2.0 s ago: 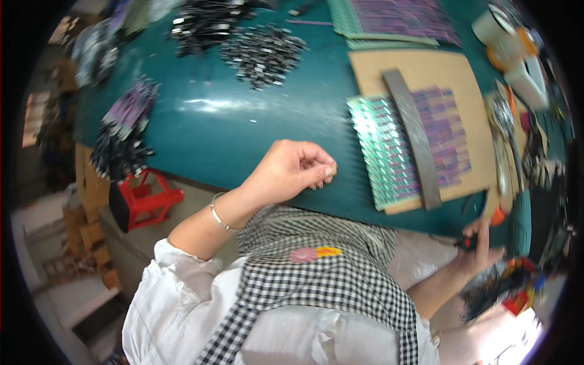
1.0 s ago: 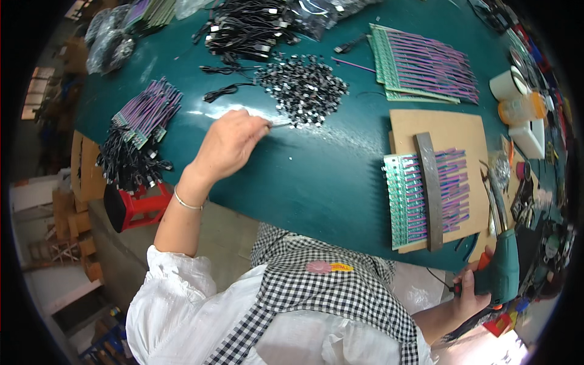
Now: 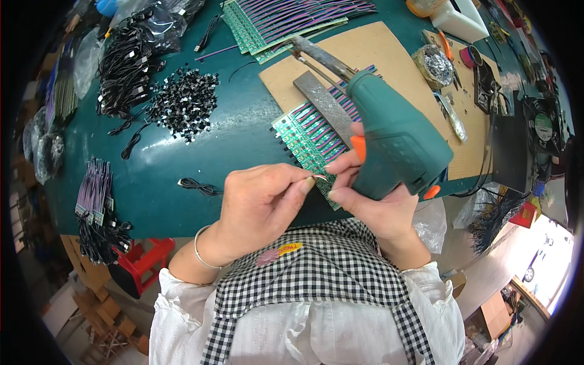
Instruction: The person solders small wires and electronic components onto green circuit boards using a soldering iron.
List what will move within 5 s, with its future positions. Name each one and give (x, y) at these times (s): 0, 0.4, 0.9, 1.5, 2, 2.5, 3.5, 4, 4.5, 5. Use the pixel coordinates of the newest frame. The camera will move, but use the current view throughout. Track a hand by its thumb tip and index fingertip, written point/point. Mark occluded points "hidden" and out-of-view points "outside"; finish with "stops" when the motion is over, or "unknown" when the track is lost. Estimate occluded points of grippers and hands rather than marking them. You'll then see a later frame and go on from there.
green soldering gun: (388, 132) (352, 163) (379, 117) (378, 115) (402, 129) (404, 161) (413, 151) (397, 159) (414, 154) (412, 163)
black USB cable: (306, 180) (319, 195) (317, 175) (293, 179) (258, 136) (264, 129) (267, 127) (264, 126) (266, 126) (267, 134)
left hand: (305, 183)/(307, 180) (314, 202)/(319, 197) (315, 178)/(318, 169) (316, 175)/(313, 175) (278, 130)/(273, 134) (279, 126)/(274, 130) (276, 124)/(272, 127) (274, 124)/(271, 126) (275, 124)/(273, 126) (282, 129)/(276, 131)
right hand: (336, 194)/(352, 131) (347, 211)/(348, 154) (337, 182)/(347, 122) (337, 173)/(348, 120) (358, 181)/(372, 127) (376, 210)/(389, 159) (389, 196)/(398, 152) (376, 202)/(379, 183) (394, 197)/(402, 151) (389, 211)/(402, 160)

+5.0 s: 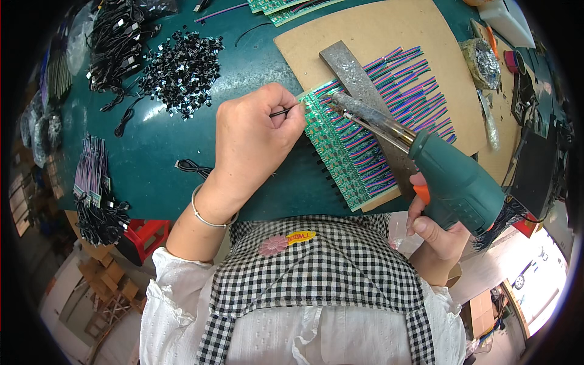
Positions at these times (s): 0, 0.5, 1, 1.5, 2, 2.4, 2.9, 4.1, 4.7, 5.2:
green soldering gun: (447, 175) (430, 176) (455, 171) (463, 176) (467, 172) (425, 151) (409, 169) (454, 175) (444, 185) (436, 187)
black USB cable: (279, 113) (281, 108) (283, 109) (279, 115) (212, 121) stops
black USB cable: (193, 168) (193, 168) (193, 168) (193, 168) (196, 168) (314, 206) (320, 216) (277, 115) (276, 111) (280, 110)
left hand: (298, 109)/(290, 111) (295, 107)/(291, 110) (297, 106)/(293, 109) (284, 120)/(282, 115) (264, 168)/(260, 164) (339, 201)/(340, 194) (350, 219)/(348, 210) (296, 109)/(289, 114) stops
right hand: (412, 226)/(435, 167) (401, 223)/(416, 178) (420, 220)/(433, 160) (429, 222)/(444, 163) (424, 225)/(447, 160) (366, 212)/(390, 144) (371, 215)/(375, 174) (411, 220)/(438, 162) (402, 229)/(423, 180) (399, 226)/(414, 186)

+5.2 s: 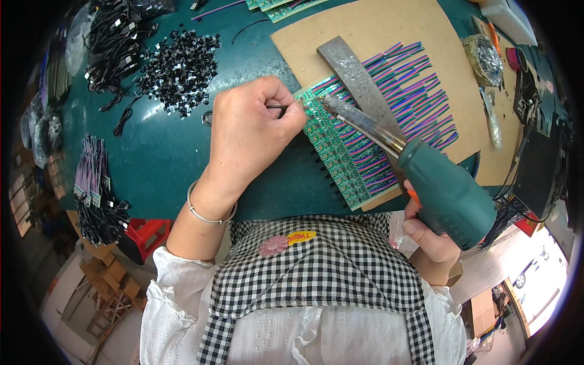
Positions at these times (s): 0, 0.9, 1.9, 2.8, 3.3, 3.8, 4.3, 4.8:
green soldering gun: (438, 186) (437, 179) (445, 188) (447, 182) (459, 180) (454, 179) (458, 179) (462, 179)
black USB cable: (277, 108) (276, 107) (281, 112) (285, 118) (285, 119) stops
right hand: (400, 226)/(415, 184) (401, 222)/(420, 179) (409, 231)/(428, 179) (411, 226)/(430, 173) (420, 225)/(438, 168) (411, 225)/(431, 168) (420, 225)/(438, 166) (418, 226)/(439, 167)

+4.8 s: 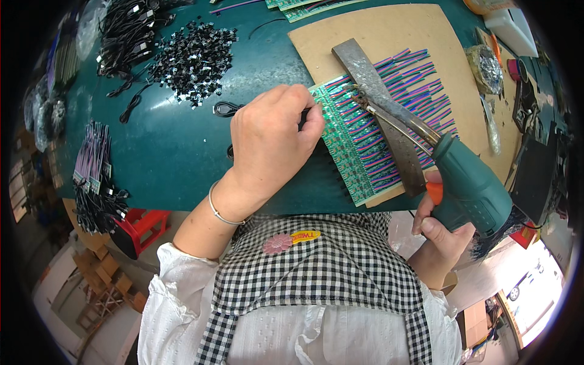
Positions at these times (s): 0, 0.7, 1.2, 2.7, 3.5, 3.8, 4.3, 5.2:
green soldering gun: (464, 179) (467, 178) (462, 145) (437, 148) (435, 142) (438, 141) (456, 177) (434, 189)
black USB cable: (303, 116) (231, 153) stops
black USB cable: (131, 107) (139, 94) (256, 158) (322, 190) (320, 186) (319, 184) (291, 124) (298, 119)
left hand: (313, 108)/(304, 112) (149, 86)/(143, 86) (249, 149)/(249, 147) (350, 189)/(350, 189) (350, 193)/(349, 189) (351, 184)/(349, 182) (315, 117)/(311, 119) (312, 112)/(308, 114)
right hand: (422, 223)/(442, 167) (433, 215)/(449, 163) (398, 201)/(416, 139) (372, 198)/(402, 143) (370, 193)/(394, 138) (371, 188)/(396, 133) (408, 217)/(430, 161) (398, 229)/(411, 192)

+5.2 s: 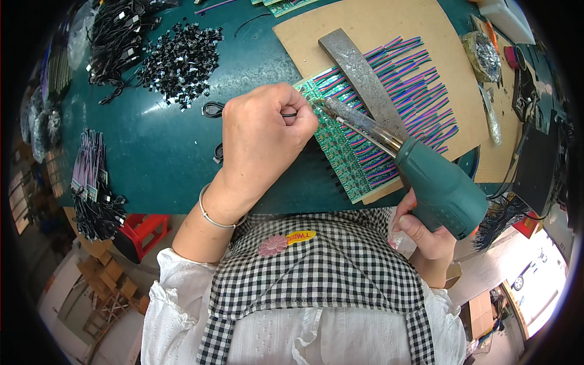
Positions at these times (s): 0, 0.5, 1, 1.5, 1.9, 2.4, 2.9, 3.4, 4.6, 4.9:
green soldering gun: (433, 182) (455, 181) (451, 187) (442, 188) (434, 189) (456, 183) (458, 181) (466, 178) (432, 136) (426, 149)
black USB cable: (288, 115) (290, 114) (287, 116) (288, 112) (286, 109) (289, 111) (284, 115) (240, 121) stops
black USB cable: (111, 95) (111, 95) (111, 95) (111, 95) (111, 95) (111, 95) (111, 95) (112, 96) (324, 210) (352, 214)
left hand: (301, 107)/(297, 109) (301, 107)/(298, 110) (306, 109)/(299, 109) (305, 108)/(297, 110) (303, 110)/(296, 110) (304, 111)/(299, 112) (296, 115)/(291, 112) (134, 85)/(134, 76) (292, 206)/(301, 196) (346, 226)/(351, 195)
right hand: (397, 226)/(409, 186) (418, 227)/(433, 169) (414, 230)/(434, 176) (402, 231)/(422, 186) (399, 232)/(416, 188) (421, 225)/(435, 169) (419, 225)/(436, 166) (433, 221)/(447, 167) (373, 199)/(392, 133) (361, 201)/(385, 144)

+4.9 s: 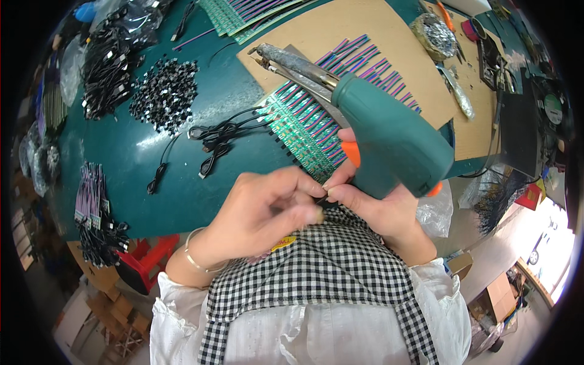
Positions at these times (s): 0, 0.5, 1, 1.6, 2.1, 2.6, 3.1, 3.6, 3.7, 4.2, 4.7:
green soldering gun: (383, 132) (399, 126) (388, 124) (393, 120) (435, 162) (410, 177) (417, 169) (421, 167) (423, 167) (416, 177) (424, 172)
black USB cable: (315, 199) (280, 186) (282, 184) (290, 190) (254, 134) (257, 128) stops
left hand: (318, 214)/(320, 188) (311, 185)/(309, 183) (311, 185)/(310, 182) (313, 192)/(310, 191) (272, 131)/(268, 135) (273, 126)/(270, 130) (272, 126)/(269, 128) (273, 126)/(270, 129) (274, 126)/(270, 128) stops
right hand: (333, 193)/(343, 136) (338, 179)/(360, 122) (334, 182)/(349, 127) (344, 179)/(354, 124) (393, 204)/(410, 152) (383, 221)/(393, 177) (383, 216)/(392, 175) (387, 211)/(400, 161) (388, 212)/(402, 162) (385, 221)/(398, 174) (388, 219)/(401, 170)

